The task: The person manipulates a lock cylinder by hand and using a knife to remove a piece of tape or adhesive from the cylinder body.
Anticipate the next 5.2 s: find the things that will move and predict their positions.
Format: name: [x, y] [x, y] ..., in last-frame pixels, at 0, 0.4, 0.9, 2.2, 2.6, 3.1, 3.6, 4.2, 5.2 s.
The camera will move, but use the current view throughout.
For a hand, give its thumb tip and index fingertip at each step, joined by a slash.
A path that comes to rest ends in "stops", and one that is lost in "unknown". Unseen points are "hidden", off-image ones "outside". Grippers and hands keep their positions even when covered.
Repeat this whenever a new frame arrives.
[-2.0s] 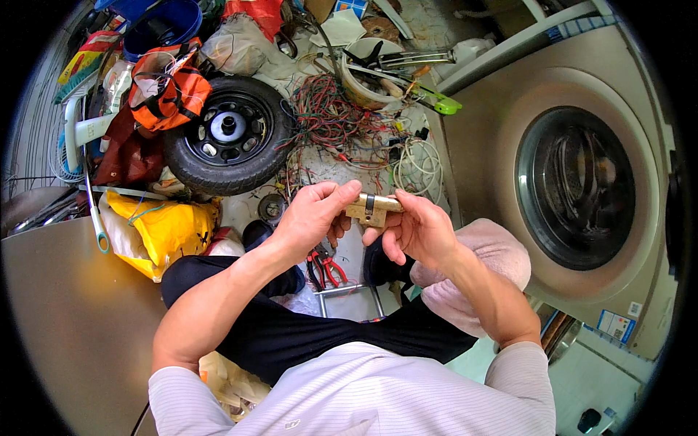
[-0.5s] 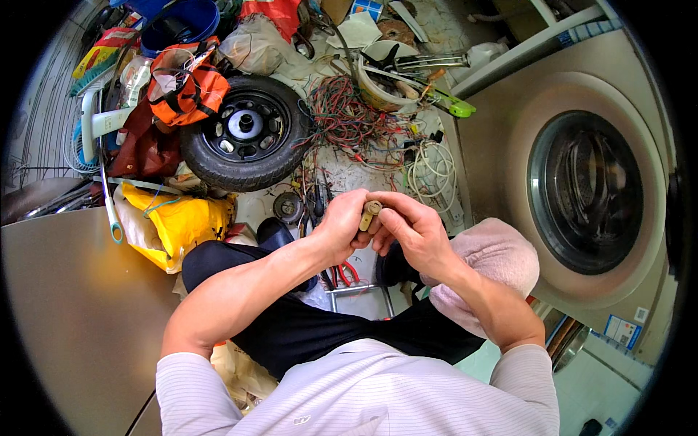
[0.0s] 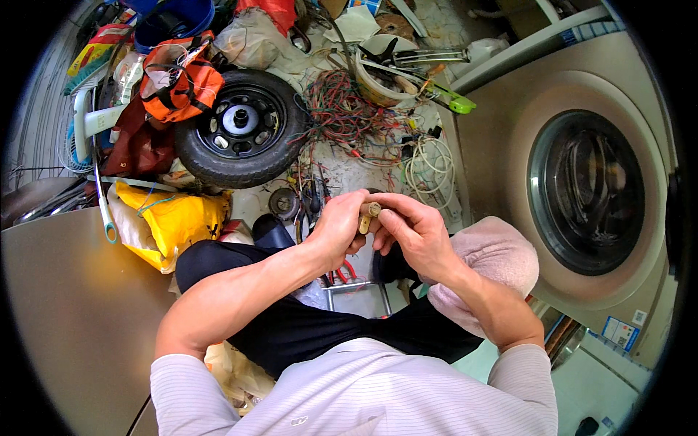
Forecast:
brass lock cylinder: [369, 216] [368, 219] [372, 215] [381, 218] [381, 209] [372, 205] [374, 209] stops
left hand: [364, 197]/[377, 213] [356, 187]/[370, 203] [355, 190]/[363, 203] [366, 198]/[372, 212] [370, 193]/[372, 212] [351, 181]/[367, 199] [353, 184]/[370, 201] [363, 200]/[380, 191] [369, 202]/[381, 197]
right hand: [383, 213]/[368, 201] [380, 221]/[373, 202] [384, 223]/[380, 204] [398, 215]/[394, 209] [398, 208]/[393, 202] [401, 192]/[391, 192] [394, 198]/[386, 194] [395, 203]/[380, 212] [397, 206]/[380, 231]

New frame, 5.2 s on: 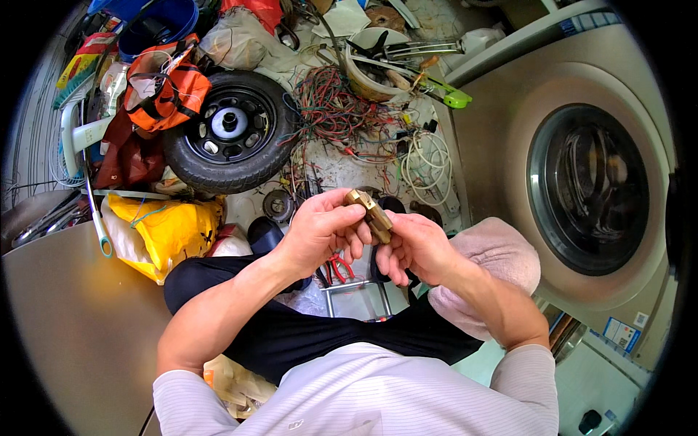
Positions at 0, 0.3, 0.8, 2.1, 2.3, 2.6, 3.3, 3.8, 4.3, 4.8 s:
brass lock cylinder: [371, 215] [366, 212] [373, 209] [356, 211] [360, 210] [364, 212] [366, 213] [368, 214] stops
left hand: [360, 209]/[372, 202] [362, 221]/[371, 197] [368, 222]/[369, 199] [363, 225]/[364, 208] [363, 226]/[365, 205] [369, 233]/[369, 208] [361, 220]/[361, 203] [363, 226]/[365, 206] [369, 231]/[368, 195] [370, 237]/[373, 200]
right hand: [390, 210]/[373, 236] [385, 211]/[374, 226] [388, 214]/[389, 202] [371, 228]/[366, 209] [372, 229]/[362, 211] [374, 230]/[358, 212] [381, 224]/[381, 203] [381, 227]/[382, 209] [390, 215]/[382, 203] [393, 206]/[381, 201]

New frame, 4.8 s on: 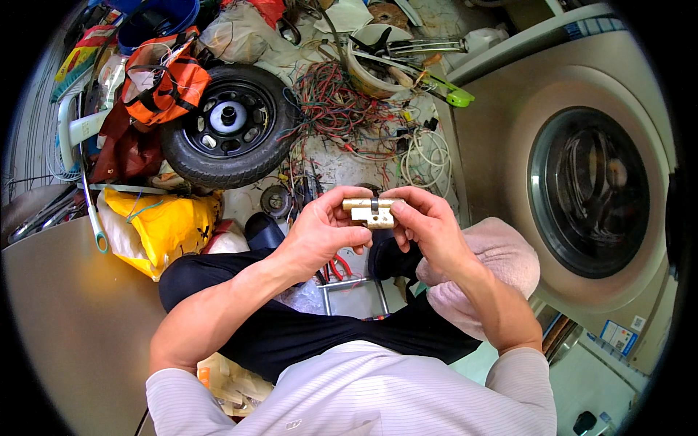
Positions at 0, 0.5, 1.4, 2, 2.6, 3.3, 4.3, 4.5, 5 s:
brass lock cylinder: [373, 211] [374, 212] [370, 210] [367, 211] [366, 217] [363, 215] [358, 224] [357, 226] [358, 231]
left hand: [371, 235]/[374, 198] [370, 234]/[372, 198] [364, 221]/[373, 200] [363, 218]/[371, 203] [341, 203]/[364, 208] [341, 192]/[364, 207] [353, 210]/[369, 226] [355, 208]/[369, 222] [360, 203]/[370, 222]
right hand: [394, 204]/[382, 199] [392, 205]/[383, 200] [396, 200]/[387, 216] [393, 200]/[384, 220] [388, 207]/[380, 228] [388, 207]/[378, 220] [376, 231]/[367, 214] [375, 236]/[364, 213] [374, 243]/[367, 219]

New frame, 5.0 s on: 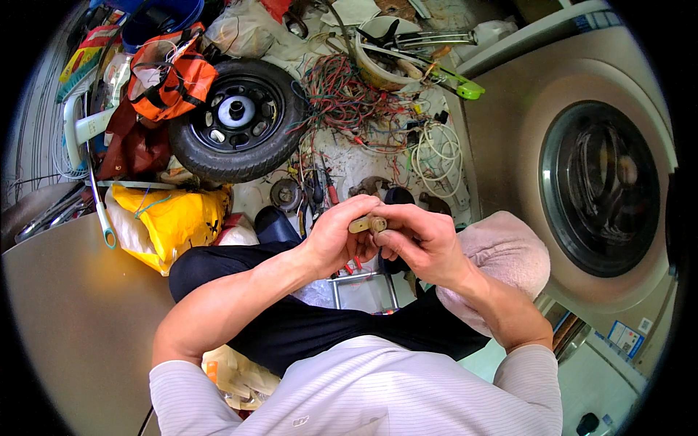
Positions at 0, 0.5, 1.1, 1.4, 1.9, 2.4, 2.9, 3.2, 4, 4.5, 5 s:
brass lock cylinder: [368, 225] [364, 219] [368, 217] [375, 216] [376, 212] [372, 209] [301, 111] [291, 104] [218, 129] [207, 124] [218, 121]
left hand: [370, 196]/[380, 215] [365, 185]/[385, 190] [370, 183]/[391, 203] [377, 175]/[397, 187] [375, 179]/[394, 192] [370, 173]/[387, 188] [317, 94]/[323, 74] [310, 100]/[310, 53] [200, 100]/[237, 82] [181, 99]/[219, 79] [200, 84]/[240, 81]
right hand: [384, 237]/[377, 212] [376, 241]/[378, 191] [372, 242]/[383, 187] [372, 238]/[387, 181] [385, 221]/[388, 184] [375, 222]/[386, 174] [397, 187]/[398, 173] [361, 184]/[365, 179] [337, 202]/[342, 202] [340, 216]/[344, 214] [336, 204]/[341, 202]

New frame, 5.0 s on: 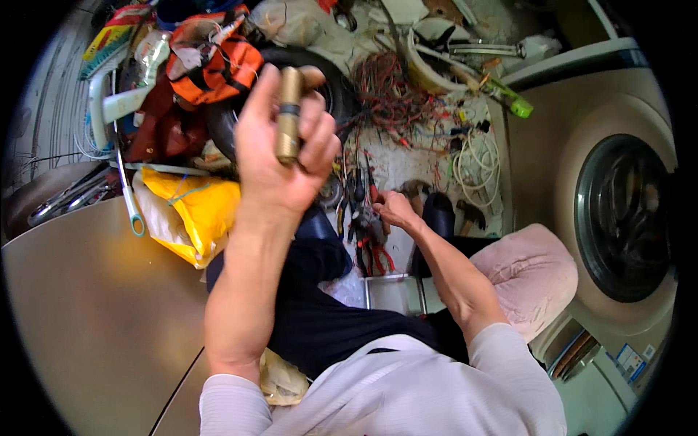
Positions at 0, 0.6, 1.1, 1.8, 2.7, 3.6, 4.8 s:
brass lock cylinder: [288, 114] [435, 137] [466, 146] [458, 170] [452, 176] [438, 189] [445, 190]
left hand: [267, 70]/[319, 73] [407, 100]/[437, 106] [436, 135]/[450, 120] [430, 171]/[440, 147] [427, 178]/[435, 158] [434, 197]/[428, 179] [433, 198]/[424, 159]
right hand: [374, 204]/[379, 203] [435, 180]/[453, 152] [485, 170]/[491, 147] [478, 190]/[483, 164] [471, 193]/[473, 172] [459, 200]/[455, 193] [455, 219]/[473, 201]

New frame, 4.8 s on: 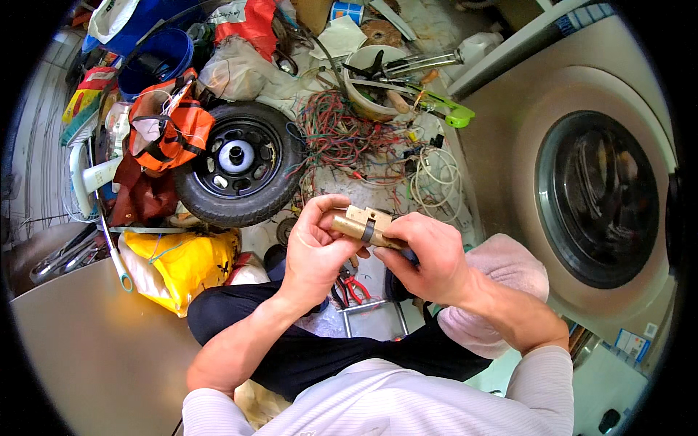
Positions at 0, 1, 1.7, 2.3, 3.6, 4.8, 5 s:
brass lock cylinder: [369, 227] [260, 156] [292, 171] [302, 177] [306, 183] [339, 216] [340, 223]
curved knife with wooden handle: [344, 254] [344, 254] [366, 188] [359, 233] [361, 233] [380, 205] [378, 209]
left hand: [361, 236]/[348, 200] [249, 152]/[252, 136] [282, 173]/[283, 155] [308, 184]/[295, 156] [319, 198]/[305, 159] [336, 225]/[340, 185] [339, 232]/[346, 193]
right hand: [384, 252]/[392, 235] [362, 222]/[369, 218] [368, 194]/[373, 183] [368, 244]/[360, 214] [366, 245]/[354, 224] [369, 217]/[367, 211] [368, 220]/[363, 220]

